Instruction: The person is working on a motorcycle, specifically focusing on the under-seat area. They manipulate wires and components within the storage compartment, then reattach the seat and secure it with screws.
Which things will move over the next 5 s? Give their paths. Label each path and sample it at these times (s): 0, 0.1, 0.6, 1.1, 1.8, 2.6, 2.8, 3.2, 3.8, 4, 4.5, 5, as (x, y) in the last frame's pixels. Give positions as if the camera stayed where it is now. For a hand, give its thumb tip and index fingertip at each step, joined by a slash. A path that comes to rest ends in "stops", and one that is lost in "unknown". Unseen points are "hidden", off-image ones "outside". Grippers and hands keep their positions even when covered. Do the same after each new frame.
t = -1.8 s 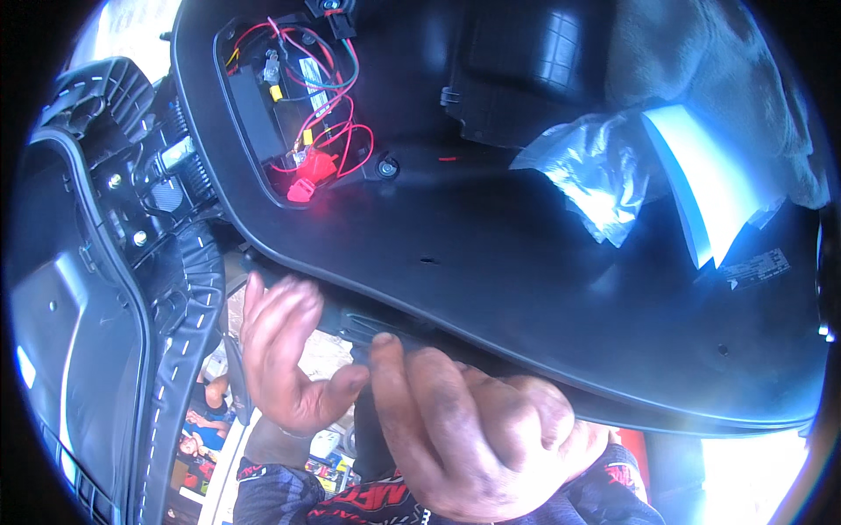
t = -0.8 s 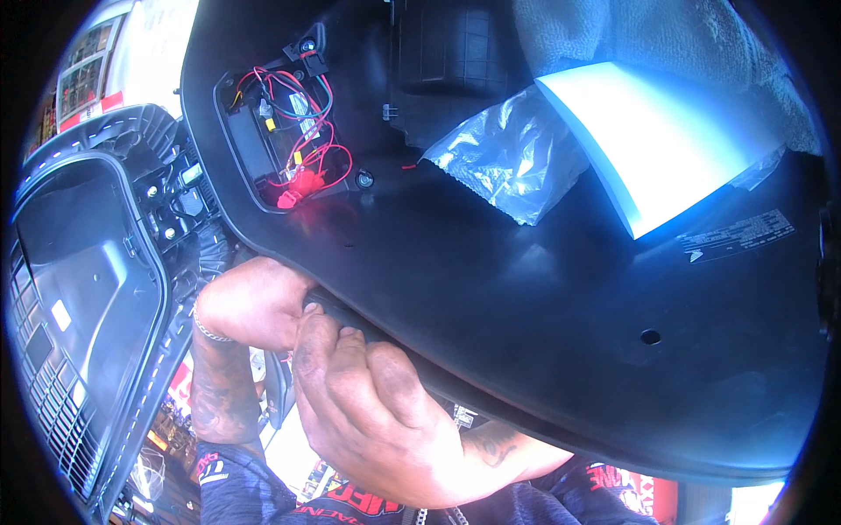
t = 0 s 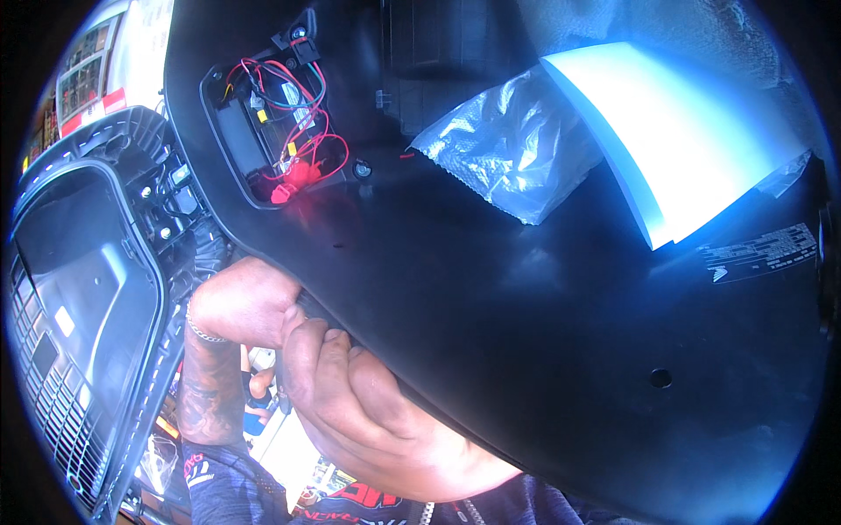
dark green side fairing panel: (318, 310) (321, 318) (340, 331) (353, 326) (345, 332) (411, 305) (446, 287) (444, 281) (429, 285) (434, 283) (450, 253) (471, 215)
small black fastener: hidden hidden hidden hidden hidden hidden hidden hidden hidden hidden (185, 185) outside
left hand: (330, 344)/(349, 297) (337, 349)/(355, 305) (344, 347)/(359, 307) (351, 343)/(362, 305) (353, 345)/(365, 308) (364, 335)/(374, 274) (375, 315)/(375, 251) (392, 309)/(351, 283) (396, 319)/(353, 288) (398, 321)/(358, 286) (409, 296)/(374, 253) (423, 247)/(407, 200)
right hand: (342, 388)/(341, 336) (343, 387)/(342, 335) (359, 379)/(359, 329) (385, 369)/(386, 318) (428, 350)/(435, 298) (553, 509)/(549, 454) outside outside (373, 157)/(371, 150) (379, 164)/(370, 155) (209, 234)/(192, 167) outside

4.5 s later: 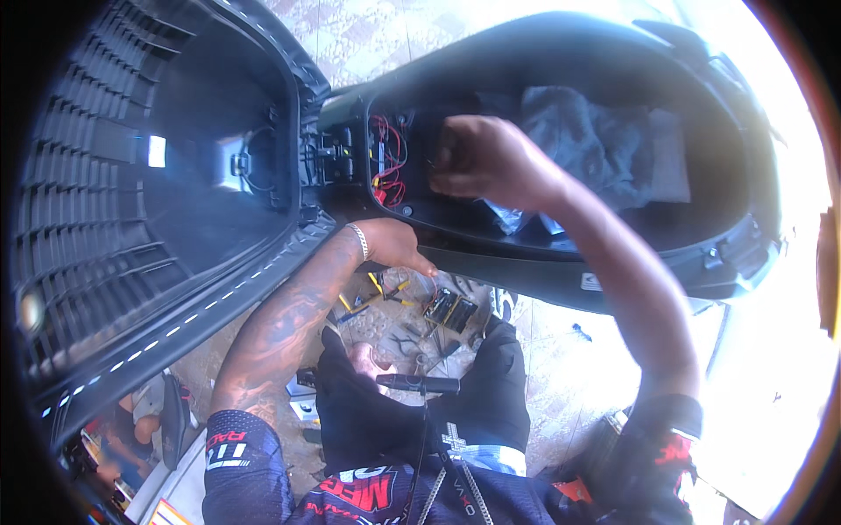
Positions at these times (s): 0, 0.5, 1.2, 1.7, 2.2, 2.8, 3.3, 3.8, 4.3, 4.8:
small black fastener: (435, 164) (506, 287) (445, 263) (446, 243) (452, 236) (436, 241) hidden hidden hidden hidden
left hand: (433, 278)/(393, 264) (430, 262)/(408, 242) (431, 263)/(411, 247) (430, 266)/(414, 249) (433, 265)/(411, 248) (431, 266)/(412, 253) (431, 265)/(416, 252) (436, 266)/(415, 254) (434, 265)/(419, 253) (435, 263)/(429, 249)
right hand: (439, 186)/(440, 161) (505, 310)/(511, 258) (455, 272)/(456, 251) (456, 254)/(451, 233) (459, 244)/(456, 236) (451, 255)/(446, 242) (442, 243)/(444, 226) (445, 243)/(442, 230) (444, 248)/(433, 233) (432, 248)/(425, 234)

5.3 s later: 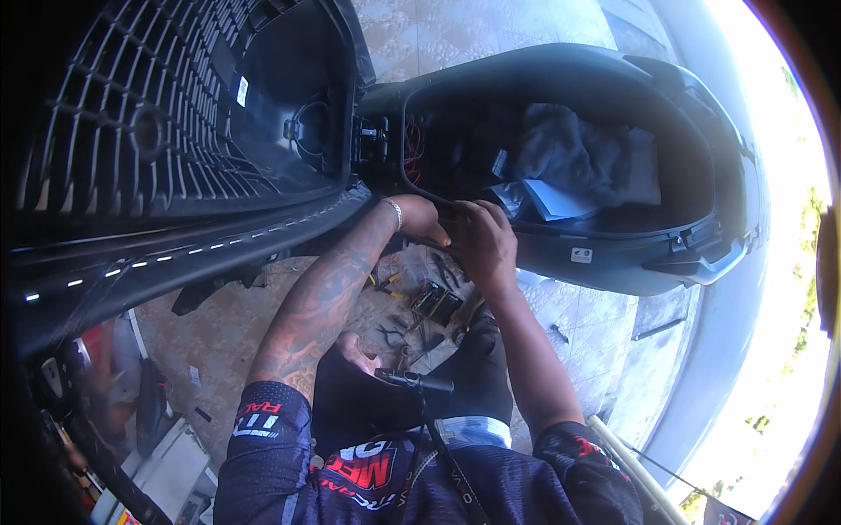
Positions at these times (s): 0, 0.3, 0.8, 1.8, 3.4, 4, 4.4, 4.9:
dark green side fairing panel: (452, 241) (459, 239) (449, 250) (456, 240) (387, 219) (380, 221) (382, 219) (388, 212)
left hand: (444, 246)/(430, 235) (443, 249)/(415, 234) (432, 252)/(412, 231) (437, 248)/(407, 234) (341, 273)/(294, 246) (280, 274)/(235, 266) (272, 261)/(233, 253) (271, 253)/(236, 249)
right hand: (463, 223)/(461, 210) (469, 316)/(468, 307) (467, 315)/(470, 306) (552, 198)/(555, 197) (515, 136)/(522, 130) (284, 235)/(278, 236) (278, 229)/(275, 218) (338, 260)/(330, 238)

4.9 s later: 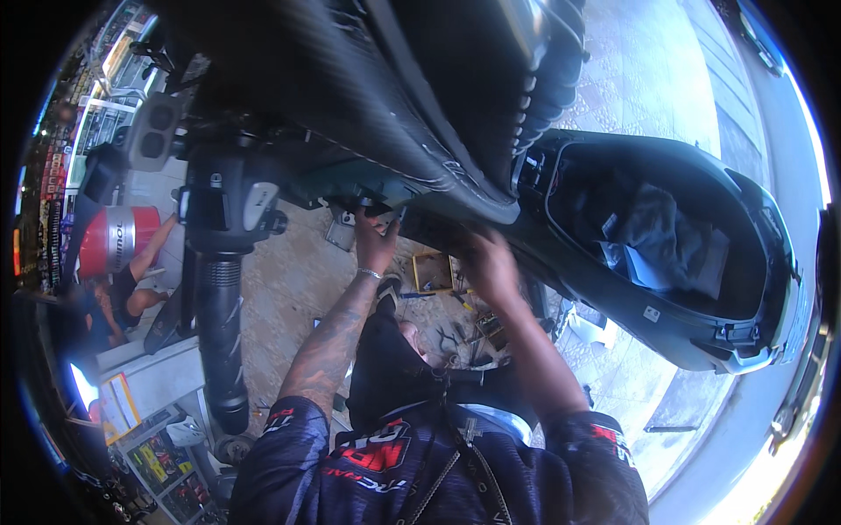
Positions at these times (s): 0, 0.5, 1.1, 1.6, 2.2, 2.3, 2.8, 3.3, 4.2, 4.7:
dark green side fairing panel: (506, 230) (510, 229) (521, 238) (521, 236) (519, 234) (517, 233) (516, 232) (502, 223) stops
left hand: (397, 222)/(363, 205) (395, 216)/(364, 204) (395, 214)/(361, 205) (394, 211)/(360, 203) (397, 213)/(363, 202) (396, 214)/(362, 202) (399, 212)/(363, 202) (388, 217)/(356, 200) (328, 247)/(308, 219) (326, 244)/(299, 217)
right hand: (468, 251)/(469, 231) (585, 286)/(611, 265) (550, 251)/(569, 242) (541, 251)/(563, 236) (545, 249)/(559, 217) (542, 247)/(555, 213) (547, 242)/(555, 220) (547, 238)/(557, 221) (544, 247)/(556, 218) (540, 243)/(555, 213)

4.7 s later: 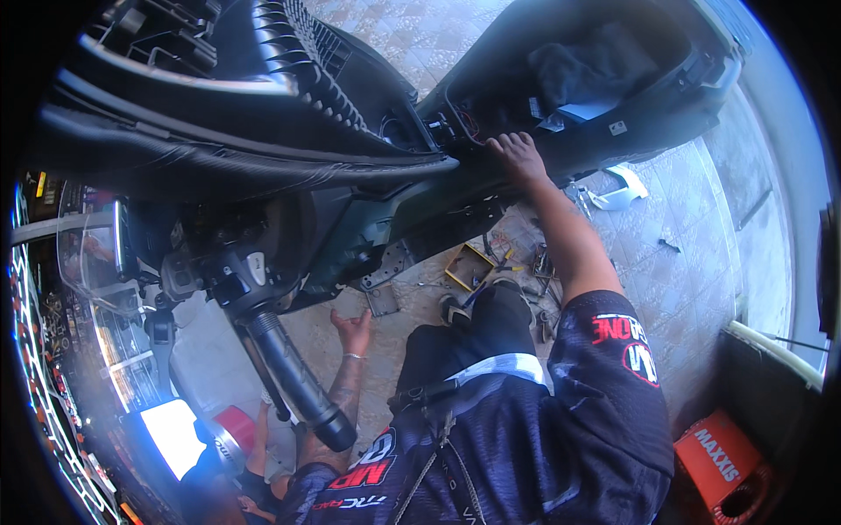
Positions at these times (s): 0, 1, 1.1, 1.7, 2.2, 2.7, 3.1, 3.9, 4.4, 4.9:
dark green side fairing panel: (467, 182) (465, 176) (460, 179) (438, 192) (434, 187) (436, 206) (439, 208) (443, 204) (446, 201) (449, 201)
left hand: (369, 313)/(335, 312) (365, 271)/(338, 273) (364, 267)/(340, 270) (364, 255)/(348, 259) (366, 252)/(349, 259) stops
right hand: (503, 169)/(490, 141) (511, 162)/(490, 132) (513, 159)/(490, 132) (515, 154)/(493, 125) (421, 220)/(415, 189) (360, 238)/(353, 205) (353, 237)/(348, 201) (382, 182)/(379, 171) (387, 173)/(388, 163) (400, 197)/(401, 175)

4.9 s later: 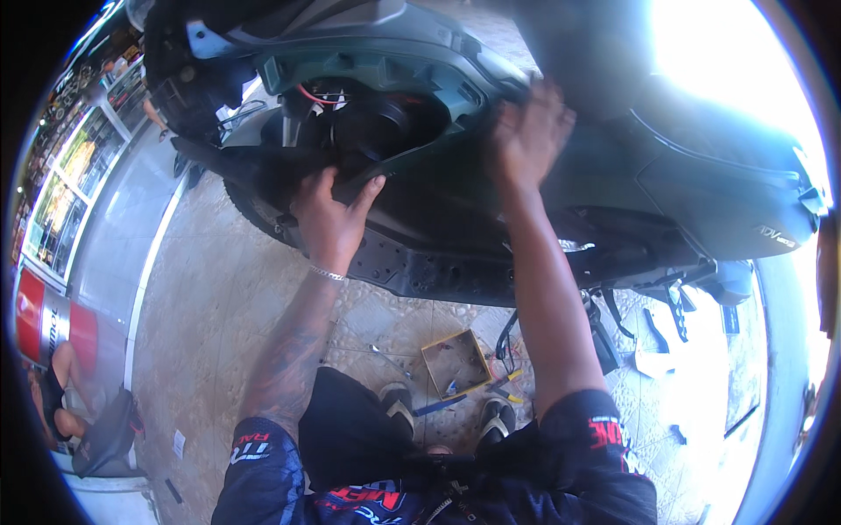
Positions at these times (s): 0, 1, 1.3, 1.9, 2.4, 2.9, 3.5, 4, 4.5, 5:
dark green side fairing panel: (578, 164) (583, 167) (578, 168) (562, 163) (564, 162) (546, 162) (537, 146) (554, 150) (546, 153) (545, 146)
left hand: (382, 182)/(336, 173) (373, 178)/(333, 171) (373, 178)/(331, 169) (371, 184)/(335, 171) (369, 186)/(335, 170) (360, 184)/(321, 167) (476, 216)/(468, 177) (519, 193)/(519, 147) stops
right hand: (517, 98)/(534, 82) (487, 164)/(514, 128) (484, 164)/(509, 133) (500, 207)/(542, 222) (506, 203)/(542, 220) (530, 214)/(525, 215) (556, 206)/(514, 196) (552, 210)/(504, 200) (539, 210)/(502, 202) (524, 222)/(510, 213)

